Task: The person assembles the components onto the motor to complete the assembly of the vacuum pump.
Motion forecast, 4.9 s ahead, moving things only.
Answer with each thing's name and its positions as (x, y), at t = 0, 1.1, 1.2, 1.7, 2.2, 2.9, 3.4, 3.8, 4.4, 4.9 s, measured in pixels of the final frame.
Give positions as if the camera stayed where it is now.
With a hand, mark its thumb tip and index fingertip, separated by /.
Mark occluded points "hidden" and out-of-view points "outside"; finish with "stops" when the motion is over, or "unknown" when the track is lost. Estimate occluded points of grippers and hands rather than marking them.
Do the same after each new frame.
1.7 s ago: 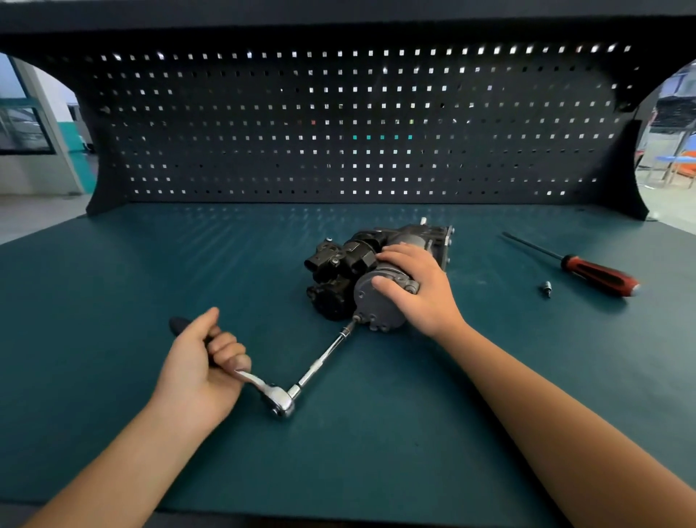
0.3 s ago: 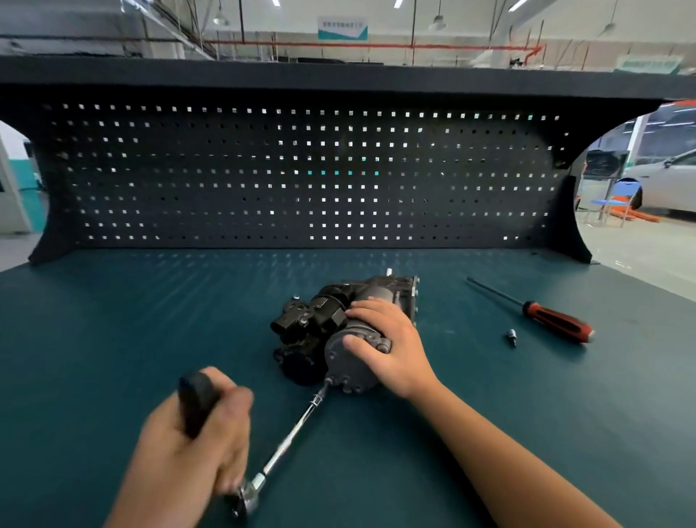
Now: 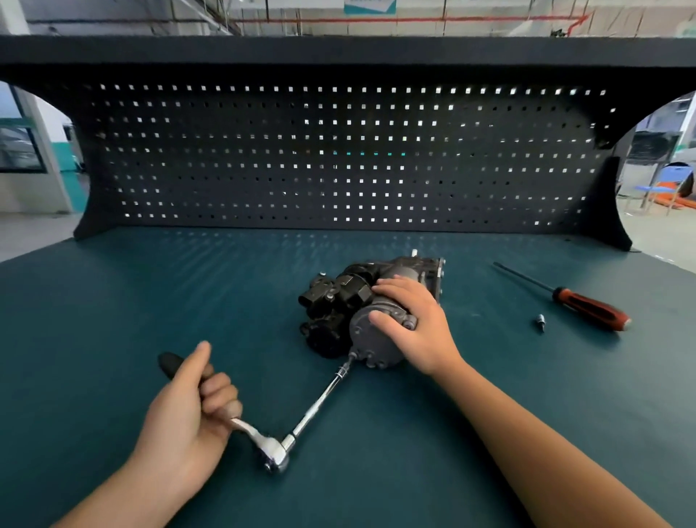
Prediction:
ratchet wrench with extension bar: (250, 431) (261, 444) (250, 423) (251, 426) (366, 430) (238, 421) (257, 426) (366, 428) (282, 441) (250, 428)
left hand: (208, 335)/(194, 374) (297, 363)/(263, 396) (229, 319)/(206, 364) (220, 334)/(195, 367) (418, 429)/(386, 436) (206, 341)/(193, 372) (230, 336)/(201, 369) (406, 408)/(377, 414) (322, 371)/(291, 395) (219, 342)/(193, 371)
right hand: (370, 310)/(369, 287) (368, 312)/(369, 289) (369, 311)/(370, 288) (365, 328)/(371, 292) (366, 327)/(373, 292) (363, 326)/(370, 290) (365, 337)/(373, 290) stops

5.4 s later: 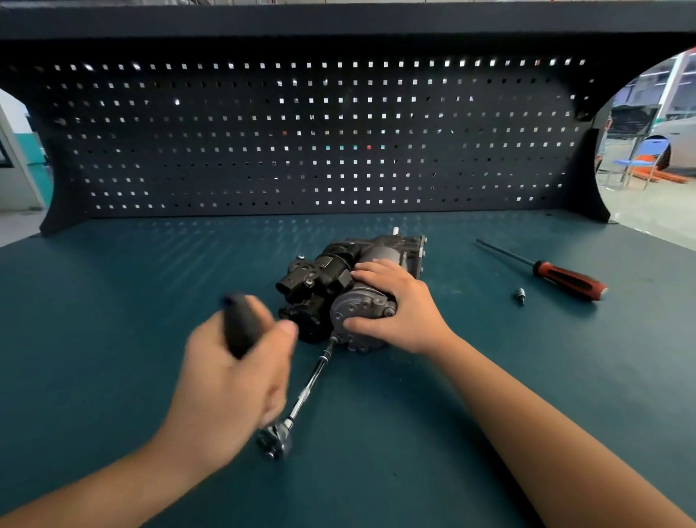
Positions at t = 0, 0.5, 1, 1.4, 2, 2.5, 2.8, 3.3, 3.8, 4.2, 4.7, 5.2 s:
ratchet wrench with extension bar: (268, 422) (311, 436) (223, 417) (245, 419) (291, 448) (205, 470) (237, 449) (259, 411) (265, 424) (262, 422) (267, 415) (258, 385)
left hand: (304, 321)/(266, 361) (441, 457)/(422, 433) (185, 338)/(162, 370) (213, 323)/(185, 373) (330, 366)/(296, 383) (165, 348)/(143, 395) (148, 340)/(135, 399) (185, 306)/(178, 370) (199, 336)/(186, 381) (192, 338)/(178, 385) (209, 315)/(199, 369) (198, 274)/(182, 317)
right hand: (343, 319)/(347, 269) (344, 317)/(348, 267) (340, 315)/(346, 266) (343, 320)/(348, 268) (348, 319)/(350, 263) (350, 334)/(371, 255) (341, 324)/(369, 263) (329, 319)/(361, 260) (328, 319)/(354, 241) (331, 309)/(344, 263) (331, 319)/(343, 263) (334, 327)/(337, 272)

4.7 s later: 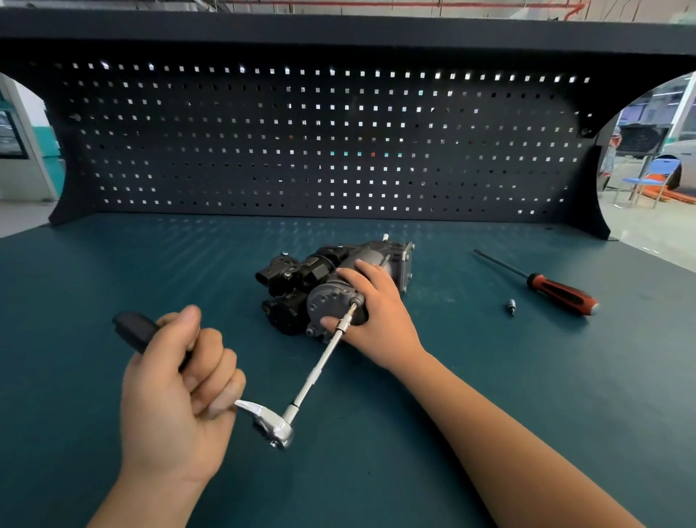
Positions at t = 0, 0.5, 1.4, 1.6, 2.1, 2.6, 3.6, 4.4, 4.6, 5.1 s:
ratchet wrench with extension bar: (246, 406) (239, 377) (271, 395) (330, 353) (233, 388) (318, 341) (256, 395) (227, 379) (230, 385) (256, 377)
left hand: (197, 307)/(182, 357) (187, 267)/(170, 307) (317, 327)/(263, 370) (412, 377)/(370, 392) (174, 284)/(157, 337) (398, 352)/(341, 363) (217, 279)/(177, 341) (199, 282)/(170, 327) (195, 298)/(170, 341) (232, 269)/(184, 313)
right hand: (321, 320)/(336, 266) (323, 327)/(329, 274) (330, 338)/(330, 270) (329, 339)/(328, 271) (326, 336)/(327, 269) (327, 327)/(327, 276) (326, 333)/(327, 269) (347, 357)/(330, 265) (346, 349)/(328, 266) (350, 350)/(330, 269)

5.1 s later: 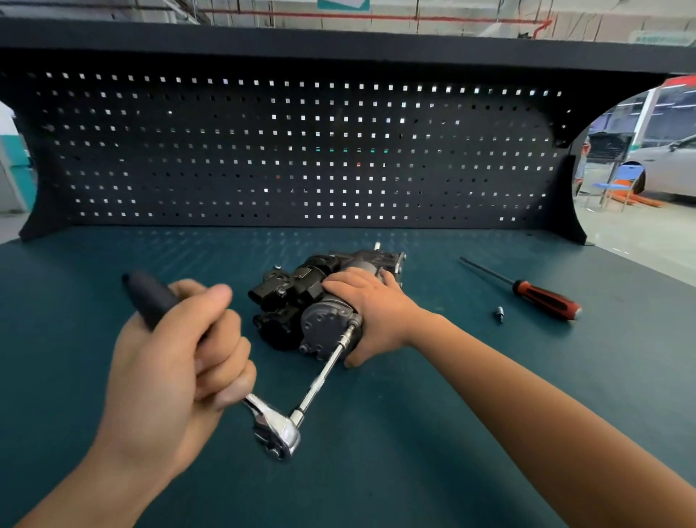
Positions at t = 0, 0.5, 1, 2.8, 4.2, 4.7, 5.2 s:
ratchet wrench with extension bar: (254, 405) (232, 404) (218, 404) (212, 403) hidden (153, 375) (95, 378)
black and gray vacuum pump assembly: (327, 299) (326, 300) (327, 300) (323, 299) (328, 283) (322, 299) (329, 305)
right hand: (344, 364)/(321, 283) (346, 364)/(319, 282) (342, 363)/(318, 280) (339, 359)/(315, 279) (336, 348)/(314, 274) (339, 355)/(314, 275) (369, 367)/(330, 282)

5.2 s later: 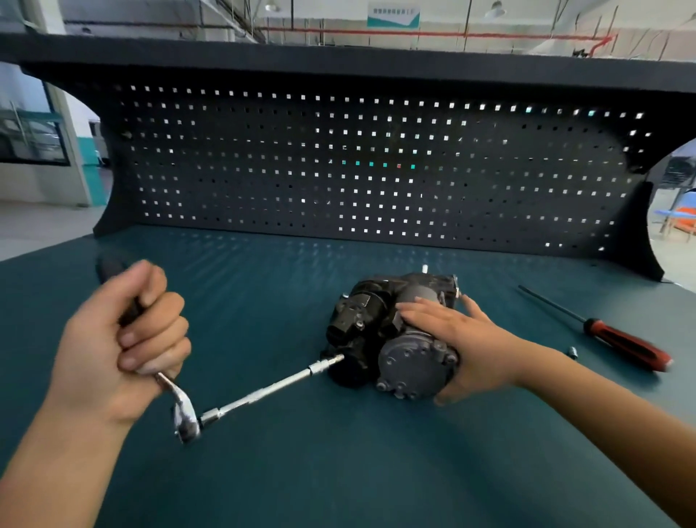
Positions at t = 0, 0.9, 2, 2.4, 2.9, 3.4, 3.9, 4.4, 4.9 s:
ratchet wrench with extension bar: (174, 390) (294, 202) (341, 183) (343, 183) (356, 229) (345, 365) (392, 444) (589, 479) (622, 428)
left hand: (165, 276)/(194, 288) (337, 71)/(324, 111) (234, 80)/(266, 121) (241, 101)/(266, 136) (255, 198)/(271, 216) (334, 387)/(333, 410) (431, 394)/(440, 421) (571, 484)/(587, 463) (630, 472)/(614, 447)
right hand: (431, 402)/(392, 305) (335, 258)/(330, 278) (351, 242)/(352, 254) (359, 240)/(363, 253) (398, 277)/(400, 302) (425, 389)/(435, 423) (485, 387)/(489, 386) (588, 432)/(577, 421) (639, 392)/(628, 387)

